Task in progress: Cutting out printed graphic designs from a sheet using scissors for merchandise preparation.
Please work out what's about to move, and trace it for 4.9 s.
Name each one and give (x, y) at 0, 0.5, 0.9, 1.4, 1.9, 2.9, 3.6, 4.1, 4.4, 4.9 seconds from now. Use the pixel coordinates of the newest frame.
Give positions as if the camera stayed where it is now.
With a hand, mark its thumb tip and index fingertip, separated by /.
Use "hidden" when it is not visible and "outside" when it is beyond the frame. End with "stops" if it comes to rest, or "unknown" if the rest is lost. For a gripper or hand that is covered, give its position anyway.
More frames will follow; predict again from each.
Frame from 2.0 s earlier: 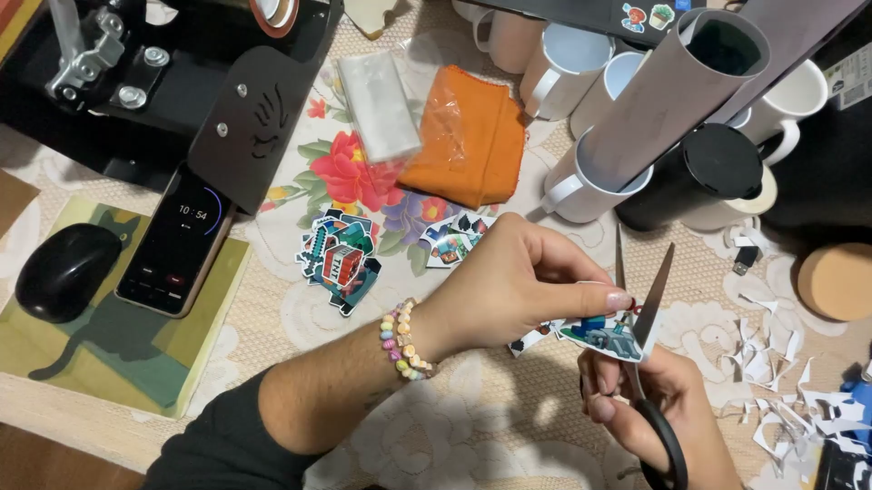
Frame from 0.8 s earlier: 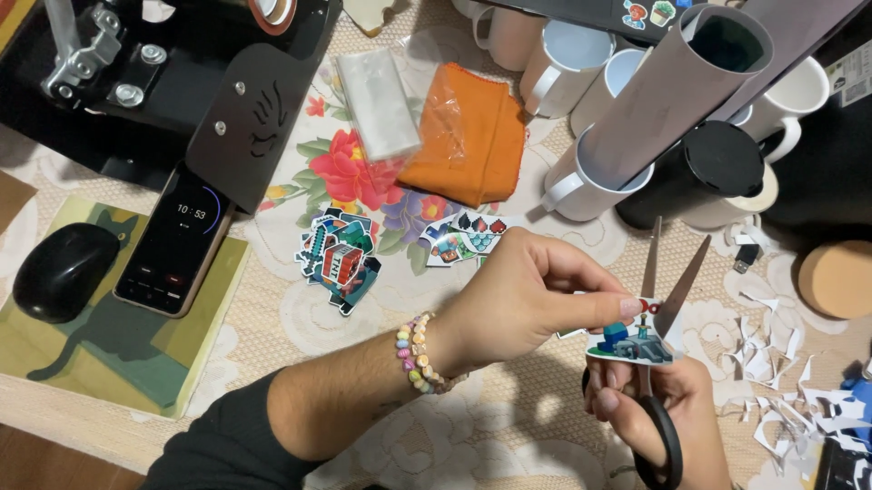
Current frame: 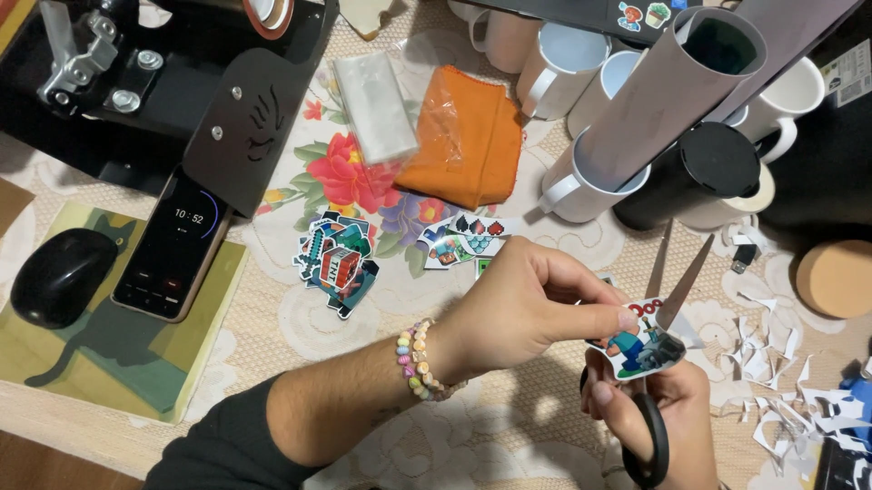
black-handled scissors: (642, 367) (645, 363) (647, 361) (652, 358) (653, 358) (643, 359) (656, 357) (650, 362) (649, 358) (646, 355)
Minecraft Steve 'NOoo' sticker: (636, 343) (644, 347) (647, 349) (652, 358) (642, 347) (606, 325) (626, 301) (620, 307) stops
left hand: (632, 324)/(629, 315) (637, 337)/(628, 328) (642, 344)/(630, 340) (643, 351)/(633, 344) (632, 335)/(628, 329) (615, 298)/(611, 299) (651, 323)/(628, 369) (641, 320)/(629, 362) stops
right hand: (594, 380)/(601, 391) (594, 378)/(603, 397) (594, 379)/(599, 398) (598, 379)/(606, 392) (600, 383)/(609, 369) (594, 386)/(616, 396) (602, 380)/(625, 390) (598, 379)/(614, 398) (598, 378)/(613, 392) (596, 371)/(613, 382)

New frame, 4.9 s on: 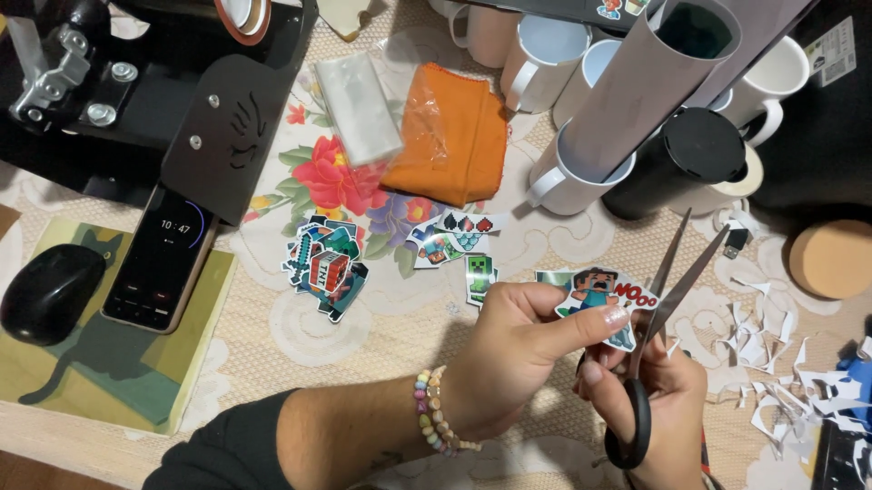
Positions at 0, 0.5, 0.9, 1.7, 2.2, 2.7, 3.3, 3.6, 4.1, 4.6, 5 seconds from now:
black-handled scissors: (638, 347) (636, 342) (632, 344) (631, 344) (628, 358) (618, 355) (618, 353) (619, 352) (620, 353) (626, 355) (630, 353)
Minecraft Steve 'NOoo' sticker: (602, 301) (597, 285) (594, 277) (594, 275) (598, 282) (593, 284) (592, 285) (592, 286) (597, 289) stops
left hand: (622, 311)/(616, 349) (620, 299)/(607, 345) (606, 290)/(604, 307) (607, 286)/(602, 303) (606, 298)/(516, 299) (601, 304)/(512, 293) (598, 305)/(507, 290) (599, 305)/(514, 300) (606, 309)/(537, 312) (610, 311)/(516, 300) (612, 309)/(562, 324)
right hand: (588, 365)/(606, 375) (585, 363)/(605, 382) (581, 369)/(602, 377) (579, 366)/(604, 381) (582, 391)/(605, 392) (576, 393)/(598, 394) (576, 391)/(599, 392) (580, 388)/(600, 391) (580, 391)/(600, 390) (582, 389)/(606, 390) (584, 386)/(609, 388)

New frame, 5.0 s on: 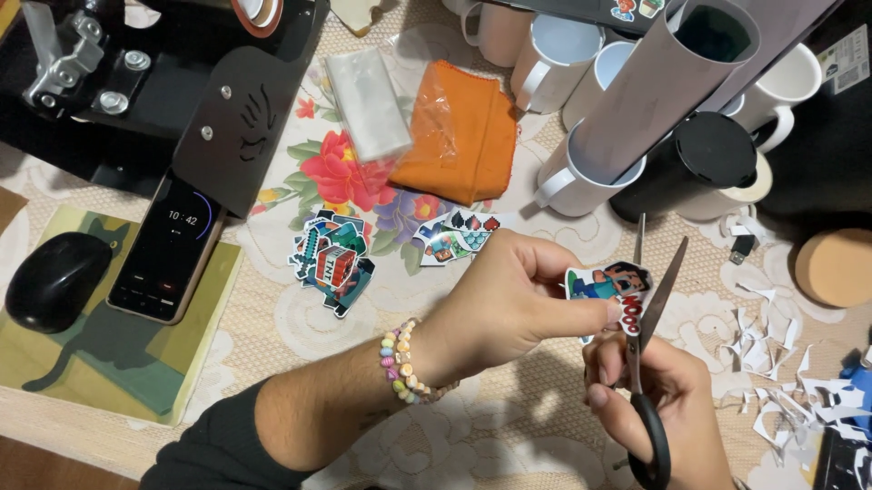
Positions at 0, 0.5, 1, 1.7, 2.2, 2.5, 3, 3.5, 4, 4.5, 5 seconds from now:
black-handled scissors: (635, 354) (634, 351) (639, 348) (762, 382) (621, 346) stops
left hand: (620, 309)/(569, 323) (619, 310)/(588, 328) (626, 311)/(614, 326) (619, 313)/(624, 298) (610, 281)/(557, 308) (623, 295)/(594, 341) (620, 295)/(596, 339) (622, 292)/(594, 341) (623, 296)/(596, 335) (623, 302)/(598, 340) (617, 300)/(598, 328)
right hand: (588, 386)/(613, 388) (588, 383)/(614, 388) (588, 374)/(611, 384) (693, 371)/(693, 383) (567, 375)/(590, 376) (564, 367)/(582, 371) (565, 370)/(586, 369) (565, 365)/(585, 367) (572, 375)/(585, 380) stops

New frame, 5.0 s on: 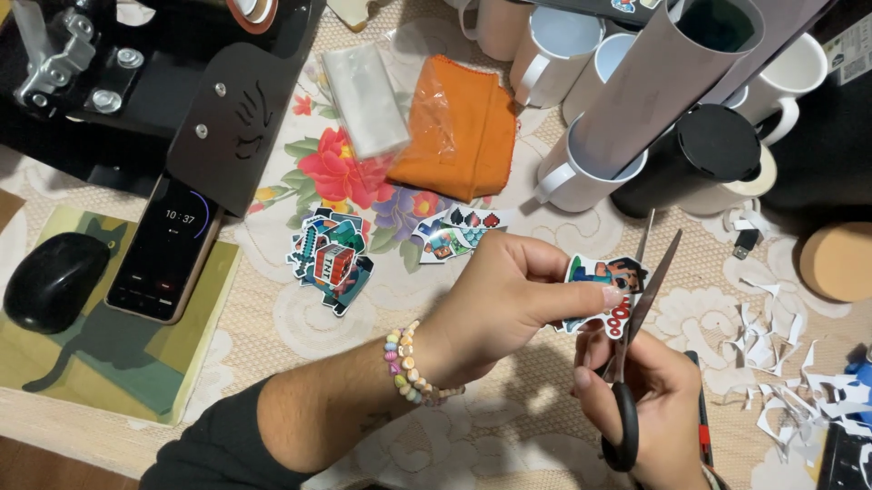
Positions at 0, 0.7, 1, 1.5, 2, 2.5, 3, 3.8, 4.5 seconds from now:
Minecraft Steve 'NOoo' sticker: (602, 293) (596, 298) (593, 302) (587, 308) (591, 317) (606, 328) (620, 334) (618, 329) (612, 328)
left hand: (620, 297)/(600, 326) (615, 312)/(605, 329) (617, 320)/(600, 347) (616, 291)/(609, 293) (617, 301)/(612, 303) (621, 308)/(616, 309) (624, 312)/(622, 313) (621, 308)/(617, 309) (617, 303)/(609, 305)

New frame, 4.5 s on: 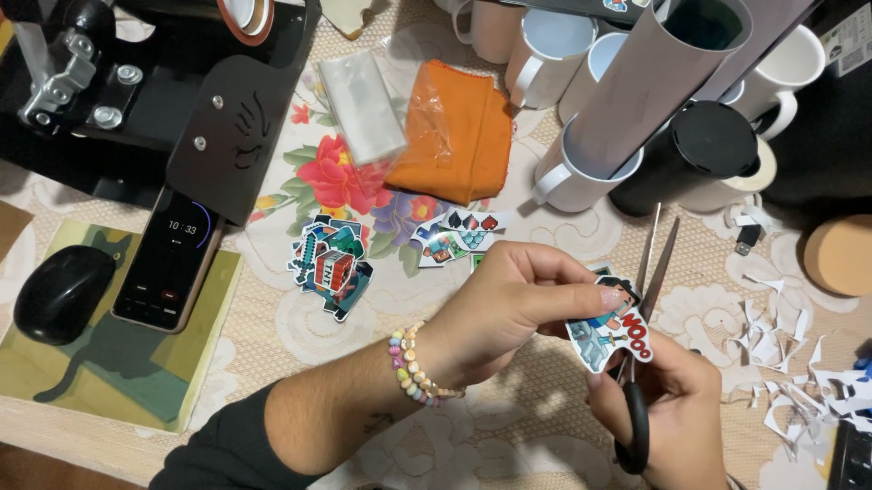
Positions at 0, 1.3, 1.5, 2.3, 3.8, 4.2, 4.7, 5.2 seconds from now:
black-handled scissors: (634, 347) (594, 340) (596, 344) (648, 355) (647, 344) (645, 417) (617, 412) (617, 411)
Minecraft Steve 'NOoo' sticker: (609, 327) (526, 361) (367, 291) (342, 270) stops
paper strip with pixel hearts: (469, 222) (469, 222) (469, 222) (472, 224) (559, 355) (579, 382) (617, 408) (624, 412)
left hand: (617, 302)/(609, 303) (507, 355)/(509, 344) (376, 283)/(373, 274) (461, 233)/(436, 218) (544, 371)/(549, 356) (594, 372)/(583, 372) (630, 394)/(622, 398) (638, 396)/(634, 413)
right hand: (591, 372)/(602, 369) (540, 359)/(564, 364) (552, 366)/(569, 370) (604, 357)/(615, 364) (586, 360)/(611, 361) (582, 436)/(605, 435) (581, 413)/(564, 371) (568, 396)/(573, 369)

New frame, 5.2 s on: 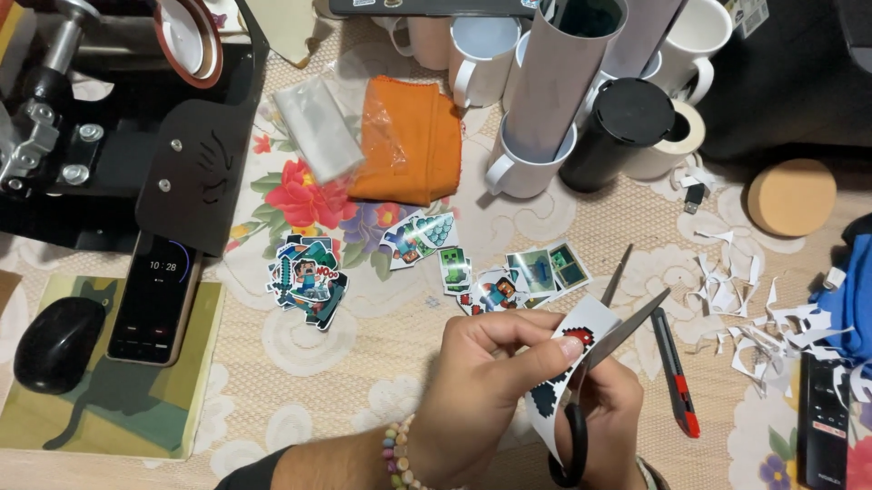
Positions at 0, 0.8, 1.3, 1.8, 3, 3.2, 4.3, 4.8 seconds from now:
black-handled scissors: (579, 370) (577, 366) (576, 364) (575, 362) (581, 366) (578, 368) (610, 331) (624, 324)
paper strip with pixel hearts: (565, 363) (560, 358) (558, 354) (551, 350) (546, 353) (542, 350) (583, 297) (600, 292)
left hand: (575, 347)/(574, 363) (572, 341)/(571, 361) (573, 336)/(564, 370) (565, 339)/(561, 342) (571, 349)/(555, 355) (563, 346)/(560, 342) (588, 361)/(596, 287) (626, 293)/(589, 343)
right hand: (535, 363)/(536, 339) (529, 370)/(532, 346) (536, 363)/(530, 327) (543, 386)/(556, 395) (534, 394)/(555, 396) (536, 397)/(561, 400) (559, 349)/(578, 362) (568, 346)/(585, 353)

